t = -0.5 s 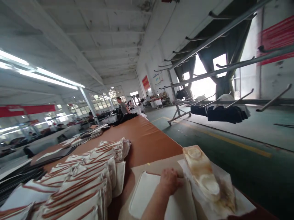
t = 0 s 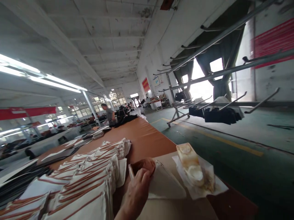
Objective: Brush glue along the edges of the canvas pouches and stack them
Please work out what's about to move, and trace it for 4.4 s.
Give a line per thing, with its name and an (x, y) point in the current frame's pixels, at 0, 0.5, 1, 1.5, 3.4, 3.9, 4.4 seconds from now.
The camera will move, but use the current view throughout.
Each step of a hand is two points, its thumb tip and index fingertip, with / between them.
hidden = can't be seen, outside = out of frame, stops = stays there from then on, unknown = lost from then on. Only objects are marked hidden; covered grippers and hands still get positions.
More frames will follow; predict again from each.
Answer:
yellow-handled glue brush: hidden hidden outside outside (229, 176) (204, 166) (220, 181)
white canvas pouch with brown trim: (158, 182) outside outside outside hidden hidden outside
left hand: (149, 177)/(152, 177) outside outside outside unknown

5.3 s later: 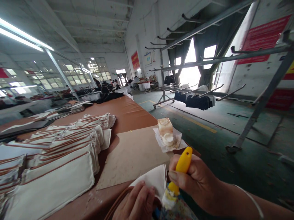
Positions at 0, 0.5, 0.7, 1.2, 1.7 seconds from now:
yellow-handled glue brush: (177, 178) (231, 150) (219, 155) (201, 163) (172, 147)
white canvas pouch with brown trim: (148, 177) (145, 174) (139, 178) (134, 180) (141, 182)
right hand: (171, 169)/(179, 182) (233, 135)/(229, 145) unknown

